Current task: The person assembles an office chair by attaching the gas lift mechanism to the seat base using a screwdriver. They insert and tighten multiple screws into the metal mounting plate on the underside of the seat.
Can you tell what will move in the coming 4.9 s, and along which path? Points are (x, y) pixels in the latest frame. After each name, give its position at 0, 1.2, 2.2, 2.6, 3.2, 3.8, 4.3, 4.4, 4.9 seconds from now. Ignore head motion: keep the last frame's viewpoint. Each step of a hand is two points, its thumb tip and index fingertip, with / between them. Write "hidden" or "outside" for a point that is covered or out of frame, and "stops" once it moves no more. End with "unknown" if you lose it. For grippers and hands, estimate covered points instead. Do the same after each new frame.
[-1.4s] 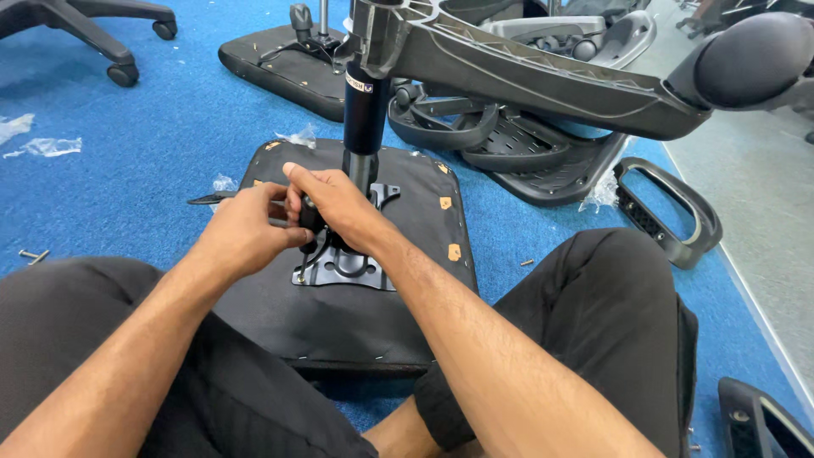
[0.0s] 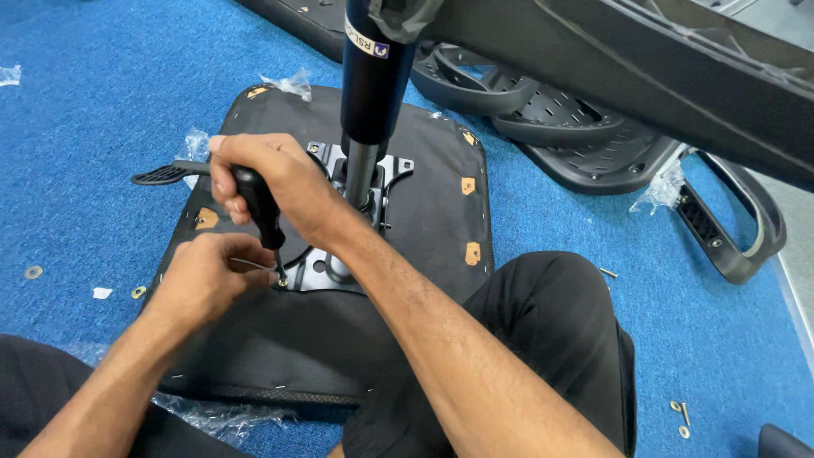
black-handled screwdriver: (265, 219) (245, 209) (245, 209) (253, 186) (260, 174) (277, 220) (266, 220) (261, 223) (232, 218)
left hand: (269, 277)/(267, 257) (282, 270)/(277, 260) (279, 273)/(276, 266) (280, 271)/(277, 265) (283, 272)/(277, 264) (286, 274)/(282, 268) (278, 269)/(280, 263) (276, 269)/(280, 265) (265, 272)/(270, 270)
right hand: (218, 140)/(230, 193) (235, 144)/(226, 208) (215, 154)/(229, 205) (217, 160)/(216, 213) (211, 150)/(219, 168) (251, 152)/(255, 180) (240, 141)/(234, 182) (238, 145)/(225, 178) (214, 158)/(209, 200)

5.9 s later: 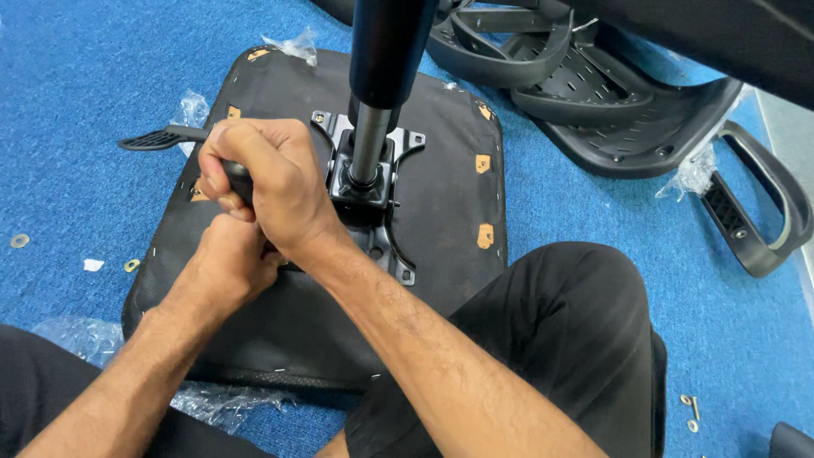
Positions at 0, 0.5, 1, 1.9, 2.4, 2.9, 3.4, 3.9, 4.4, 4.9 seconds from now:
black-handled screwdriver: (244, 193) (260, 203) (270, 208) (277, 206) (269, 207) (262, 211) (269, 207) (259, 214) (264, 214) (269, 213)
left hand: (279, 251)/(279, 238) (276, 252)/(281, 245) (279, 250)/(286, 239) (288, 234)/(289, 223) (286, 231)/(289, 236) (278, 236)/(276, 242) (270, 234)/(279, 232) (275, 238)/(272, 236) (271, 246)/(264, 252) (282, 241)/(268, 246)
right hand: (226, 136)/(223, 188) (212, 113)/(219, 174) (194, 148)/(245, 137) (225, 150)/(283, 164) (201, 147)/(272, 167) (208, 168)/(241, 155) (225, 167)/(261, 156) (195, 164)/(237, 156) (217, 78)/(212, 167) (190, 114)/(257, 176)

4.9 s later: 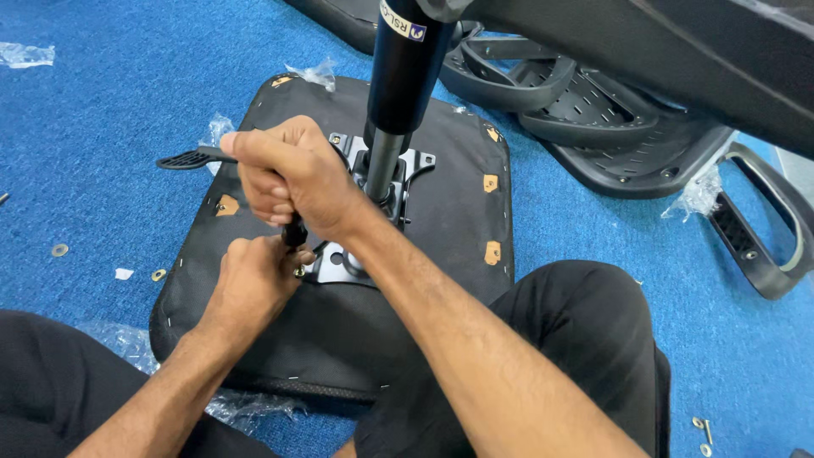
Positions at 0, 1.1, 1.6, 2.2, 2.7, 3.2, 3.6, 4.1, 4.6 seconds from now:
left hand: (302, 254)/(289, 258) (288, 276)/(288, 245) (288, 271)/(286, 248) (290, 272)/(286, 253) (289, 272)/(286, 248) (293, 269)/(290, 261) stops
right hand: (233, 137)/(287, 192) (260, 193)/(300, 183) (278, 199)/(256, 156) (269, 209)/(277, 162) (254, 193)/(267, 149) (248, 198)/(263, 158) (255, 192)/(268, 148) (250, 198)/(271, 158) (289, 182)/(260, 154)

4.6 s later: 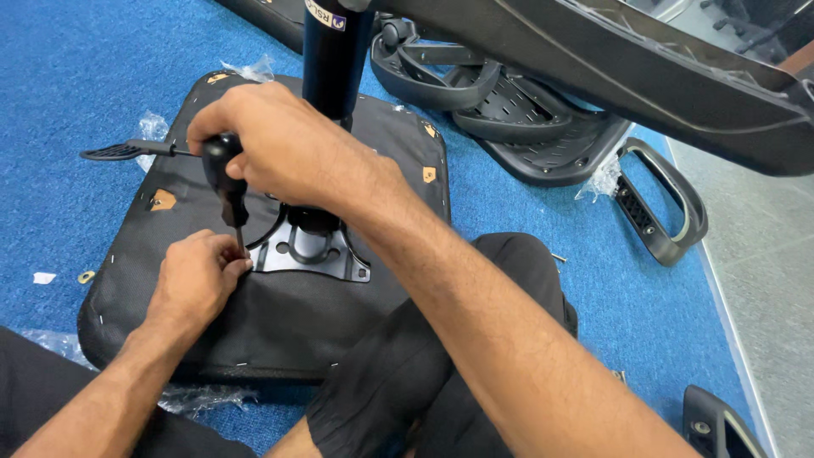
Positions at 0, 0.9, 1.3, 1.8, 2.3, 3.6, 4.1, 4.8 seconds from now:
black-handled screwdriver: (232, 198) (247, 200) (237, 198) (246, 195) (235, 200) (215, 208) (231, 207) (230, 210)
right hand: (228, 168)/(196, 140) (234, 169)/(226, 146) (238, 163)/(205, 154) (191, 138)/(248, 151) (225, 167)/(208, 162) (141, 176)/(191, 94) (182, 167)/(228, 158) (155, 158)/(241, 169)

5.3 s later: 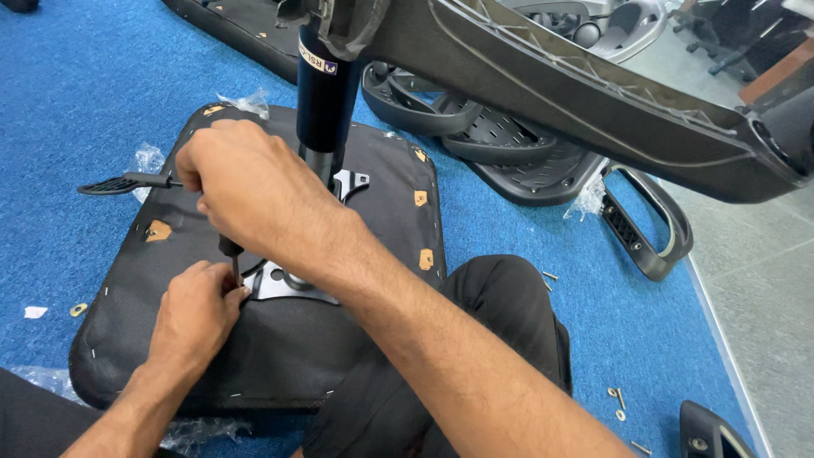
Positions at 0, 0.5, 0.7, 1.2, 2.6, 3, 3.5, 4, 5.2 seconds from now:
black-handled screwdriver: (228, 240) (226, 238) (225, 236) (229, 249) (213, 225) (224, 239) (230, 234) (337, 285) (328, 271)
left hand: (246, 289)/(233, 288) (246, 287)/(230, 288) (245, 287)/(236, 283) (247, 286)/(233, 285) (245, 285)/(232, 283) (246, 283)/(231, 282) (244, 286)/(233, 282) (240, 284)/(218, 282) (227, 292)/(219, 285)
right hand: (196, 191)/(198, 182) (179, 178)/(205, 160) (190, 191)/(194, 164) (190, 209)/(213, 190) (183, 213)/(203, 176) (180, 199)/(220, 187) (212, 223)/(229, 187) (378, 265)/(381, 265) (374, 280)/(377, 279)

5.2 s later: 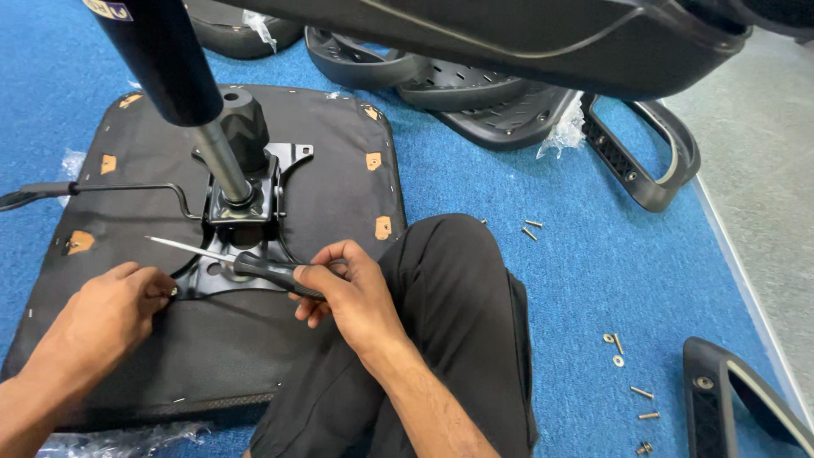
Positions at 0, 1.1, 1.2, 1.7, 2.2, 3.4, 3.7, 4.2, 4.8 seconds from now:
black-handled screwdriver: (248, 265) (256, 269) (256, 269) (256, 274) (254, 273) (232, 275) (238, 275) (235, 278) (236, 283)
small metal screw: (172, 291) (185, 279) hidden hidden hidden hidden hidden hidden hidden
left hand: (170, 299)/(162, 293) (180, 288)/(153, 300) (177, 289)/(157, 285) (178, 289)/(155, 301) (181, 288)/(152, 301) (182, 284)/(157, 293) (178, 292)/(170, 289) stops
right hand: (301, 267)/(312, 264) (298, 270)/(310, 266) (299, 270)/(310, 266) (296, 273)/(310, 268) (297, 273)/(309, 268) (297, 273)/(282, 275) (302, 274)/(285, 276) (297, 277)/(283, 282) (298, 281)/(285, 285)

